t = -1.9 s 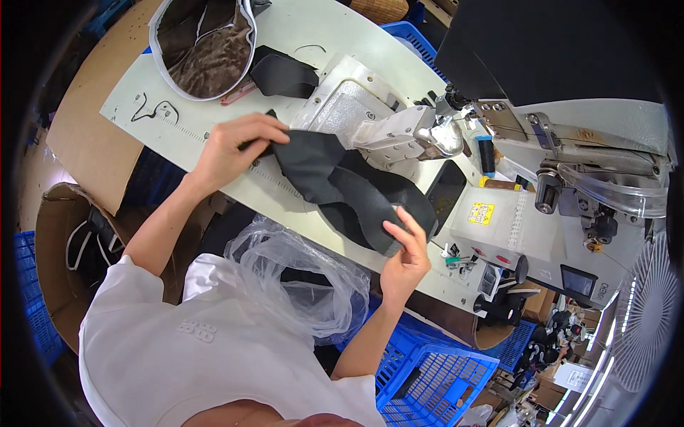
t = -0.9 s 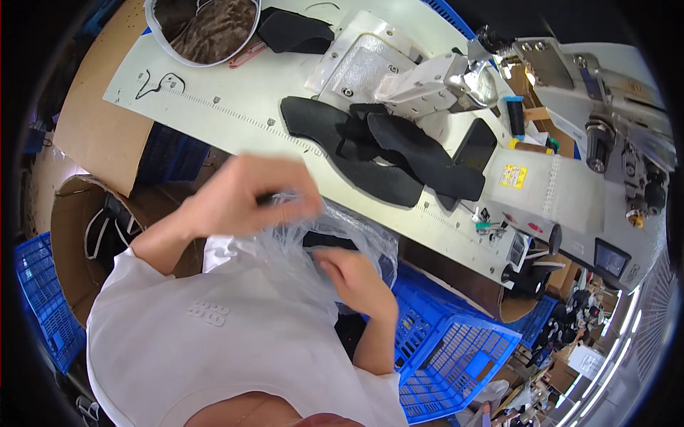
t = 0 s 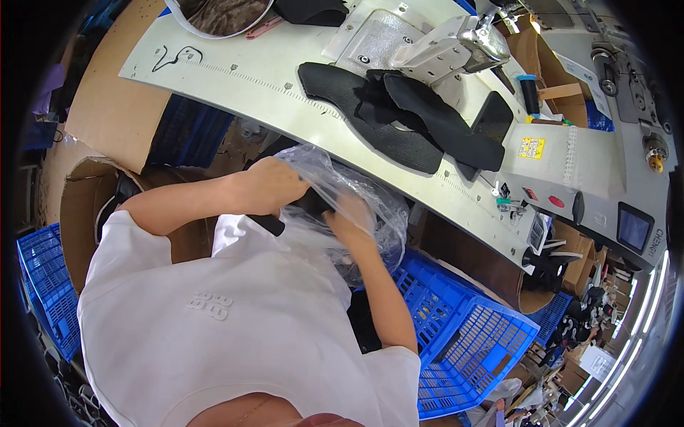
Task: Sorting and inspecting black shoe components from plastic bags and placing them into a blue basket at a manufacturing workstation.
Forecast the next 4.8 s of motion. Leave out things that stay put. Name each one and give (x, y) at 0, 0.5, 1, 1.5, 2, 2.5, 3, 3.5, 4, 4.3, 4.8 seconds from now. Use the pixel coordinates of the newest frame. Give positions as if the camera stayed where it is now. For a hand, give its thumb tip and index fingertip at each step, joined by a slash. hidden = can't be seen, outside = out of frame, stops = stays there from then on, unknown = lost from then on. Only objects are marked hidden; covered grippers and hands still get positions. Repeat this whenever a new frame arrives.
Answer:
wavy black fabric piece: (444, 121) (444, 121) (444, 121) (444, 121) (444, 121) (444, 121) (444, 121) (444, 121) (444, 121) (444, 121) (465, 164)
large clear plastic bag: (331, 205) (330, 209) (326, 217) (329, 211) (338, 215) (346, 213) (338, 211) (336, 218) (350, 203) stops
small black fabric panels: (312, 11) (312, 11) (312, 11) (312, 11) (312, 11) (312, 11) (312, 11) (312, 11) (312, 11) (329, 10) (478, 148)
loose black fabric pieces: (294, 209) (283, 220) (325, 222) (311, 241) (317, 238) (291, 230) (301, 249) (339, 227) (352, 202) stops
left hand: (274, 213)/(285, 190) (273, 205)/(281, 190) (294, 234)/(303, 230) (311, 222)/(323, 208) (310, 226)/(325, 225) (290, 223)/(308, 216) (336, 236)/(355, 224) (333, 222)/(351, 192) outside outside (500, 133)/(528, 108)
right hand: (323, 216)/(335, 192) (328, 286)/(308, 272) (374, 233)/(377, 198) (337, 250)/(337, 229) (359, 251)/(362, 235) (369, 239)/(371, 219) (352, 247)/(367, 200) (356, 260)/(375, 214) (346, 270)/(343, 234) (431, 217)/(426, 179) (498, 141)/(519, 138)

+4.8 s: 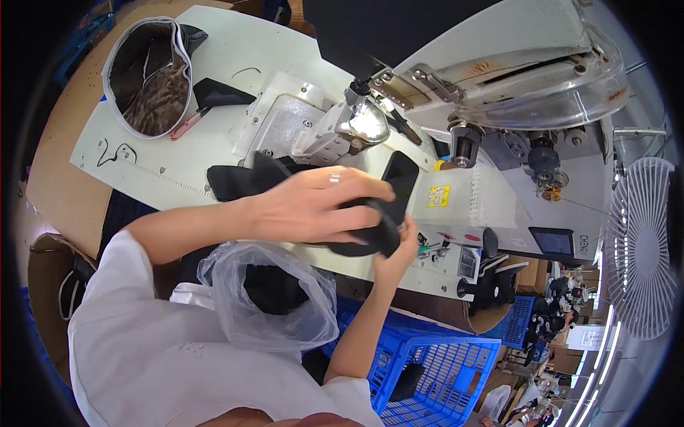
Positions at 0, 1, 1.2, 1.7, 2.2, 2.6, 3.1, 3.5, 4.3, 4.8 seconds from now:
wavy black fabric piece: (363, 240) (345, 208) stops
large clear plastic bag: (270, 294) (266, 309) (189, 236) (238, 125) (226, 139) stops
black fabric bundle with white band: hidden hidden hidden (276, 303) (278, 316) (293, 316) (323, 307) (308, 307) (308, 308) (294, 319)
small clear bag of black parts: hidden hidden hidden (255, 314) (255, 314) (255, 314) (273, 303) (269, 286) (266, 294) (261, 289)
crinkled clear outer bag: hidden (220, 293) (220, 293) (220, 293) (273, 305) (269, 323) (275, 326) (272, 323) (263, 341) (271, 336)
left hand: (353, 242)/(370, 219) (252, 360)/(275, 314) (188, 266)/(201, 232) (216, 138)/(201, 95) (238, 310)/(251, 290) (262, 331)/(283, 287) (264, 308)/(281, 282) (274, 296)/(291, 275) (244, 258)/(260, 254) (230, 244)/(263, 245)
right hand: (381, 223)/(404, 212) (263, 328)/(258, 311) (358, 325)/(361, 300) (286, 313)/(288, 293) (290, 335)/(297, 303) (288, 339)/(299, 299) (337, 325)/(319, 296) (318, 322)/(312, 297) (296, 326)/(321, 294) (273, 334)/(303, 297)

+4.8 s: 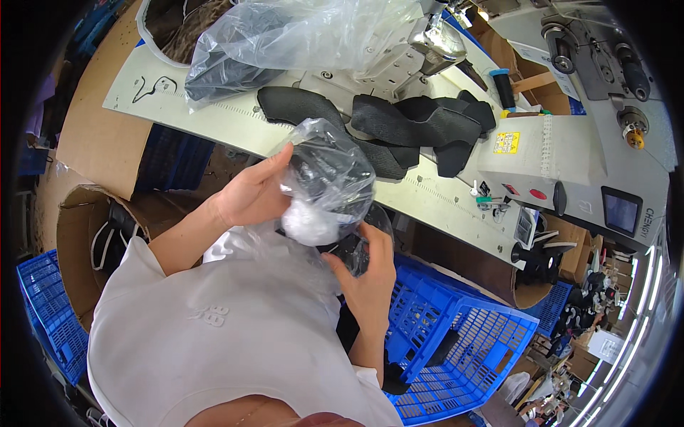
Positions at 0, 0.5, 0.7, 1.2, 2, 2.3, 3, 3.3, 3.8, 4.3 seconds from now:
black fabric bundle with white band: (351, 248) (353, 223) (353, 210) (353, 210) hidden hidden hidden hidden hidden hidden
small clear bag of black parts: (324, 184) (333, 208) (314, 234) (293, 245) (296, 223) (281, 235) (286, 219) (310, 231) (279, 234) (278, 221)
crinkled clear outer bag: (326, 256) (337, 196) stops
left hand: (287, 141)/(327, 150) (308, 243)/(316, 206) (303, 239)/(292, 210) (290, 235)/(288, 219) (300, 249)/(303, 213) (255, 193)/(262, 190) (267, 231)/(278, 200) (289, 235)/(297, 233) (261, 249)/(267, 212) (263, 217)/(262, 201)
right hand: (324, 264)/(366, 221) (331, 264)/(358, 261) (315, 269)/(335, 266) (293, 251)/(309, 231) (301, 243)/(295, 233) (343, 237)/(342, 224) (326, 241)/(326, 228) (320, 252)/(318, 221) (350, 230)/(359, 226) (335, 229)/(334, 223)

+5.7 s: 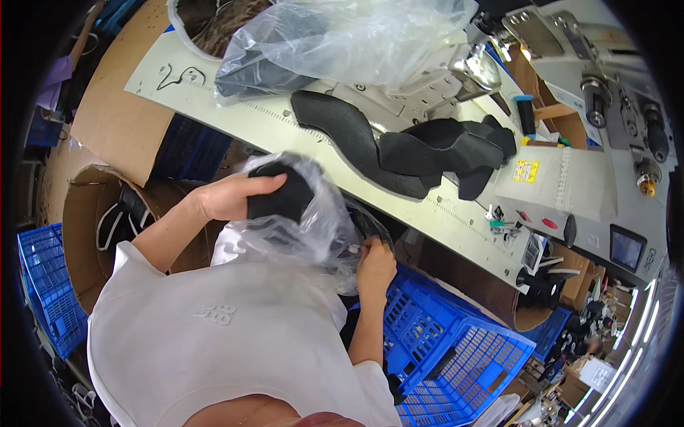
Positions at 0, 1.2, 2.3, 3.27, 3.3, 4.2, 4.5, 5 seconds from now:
crinkled clear outer bag: (355, 243) (344, 226) stops
small tied bundle of black pieces: hidden hidden (382, 227) (324, 291) (326, 292) (328, 266) (337, 259) (382, 279)
stack of curved black fabric strips: hidden hidden hidden (270, 176) (267, 171) (278, 146) (344, 139) (360, 246)
left hand: (283, 177)/(307, 184) (275, 205)/(297, 188) (286, 280)/(308, 242) (270, 162)/(284, 173) (263, 149)/(282, 162) (251, 74)/(309, 81) (327, 195)/(350, 169) (326, 238)/(346, 229)
right hand: (365, 248)/(369, 243) (308, 242)/(302, 230) (415, 243)/(413, 220) (311, 250)/(306, 226) (314, 249)/(310, 227) (319, 213)/(324, 208) (367, 199)/(363, 203) (405, 228)/(410, 219)

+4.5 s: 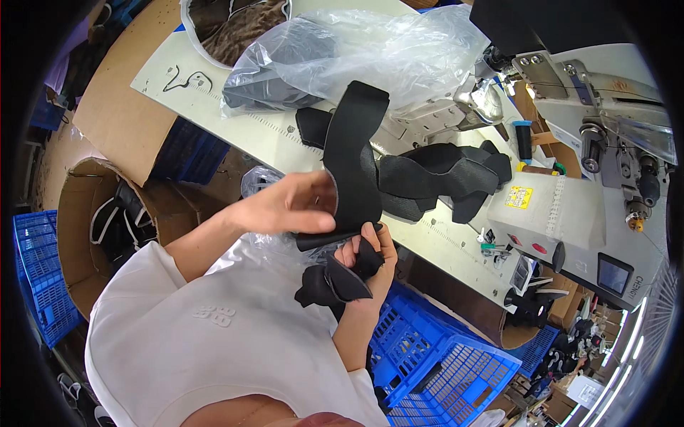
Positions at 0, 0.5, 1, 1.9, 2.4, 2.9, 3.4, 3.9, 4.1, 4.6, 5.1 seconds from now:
wavy black fabric piece: (383, 197) (383, 197) (383, 197) (383, 197) (362, 161) (357, 170) (358, 172) (347, 171) (347, 175) (335, 182) (335, 182)
small tied bundle of black pieces: (337, 280) (377, 298) (389, 285) (378, 275) (380, 251) (391, 253) (397, 235) (389, 236) (389, 241) (351, 276) (349, 297)
stack of curved black fabric strips: (351, 165) (359, 268) (362, 217) (372, 201) (360, 169) (344, 174) (351, 171) (346, 168) (347, 172) (312, 230) (279, 214)
left hand: (332, 221)/(355, 197) (328, 261)/(347, 253) (330, 204)/(334, 195) (316, 164)/(324, 158) (317, 117)/(326, 106) (300, 127)/(308, 115) (313, 122)/(320, 112) (302, 119)/(310, 109) (303, 123)/(310, 113) (298, 230)/(325, 182) (266, 168)/(263, 163)
right hand: (368, 224)/(364, 227) (402, 252)/(407, 243) (444, 259)/(428, 226) (411, 236)/(418, 221) (410, 205)/(404, 216) (408, 222)/(413, 222) (413, 213)/(430, 207) (399, 214)/(423, 200) (403, 217)/(420, 207) (348, 240)/(355, 228) (352, 261)/(357, 255)

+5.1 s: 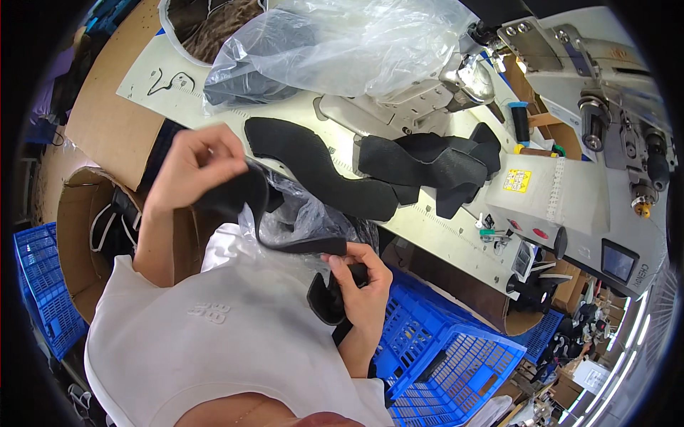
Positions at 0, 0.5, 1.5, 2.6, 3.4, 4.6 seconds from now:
small clear bag of black parts: (283, 217) (284, 213) (327, 258) (308, 270) (263, 245) (298, 266)
crinkled clear outer bag: (337, 226) (337, 226) (337, 226) (337, 226) (340, 259) (327, 234)
small tied bundle of black pieces: (333, 295) (314, 279) (387, 344) (358, 286) hidden hidden
stack of curved black fabric strips: (256, 213) (296, 228) (329, 263) hidden hidden hidden
left hand: (239, 167)/(236, 163) (287, 239)/(292, 230) (294, 324)/(320, 307) (306, 339)/(333, 336) (223, 334)/(259, 323) (306, 307)/(323, 301)
right hand: (335, 257)/(340, 250) (309, 253)/(335, 240) (425, 313)/(431, 305) (374, 263)/(389, 244) (384, 280)/(385, 265) (338, 238)/(354, 222)

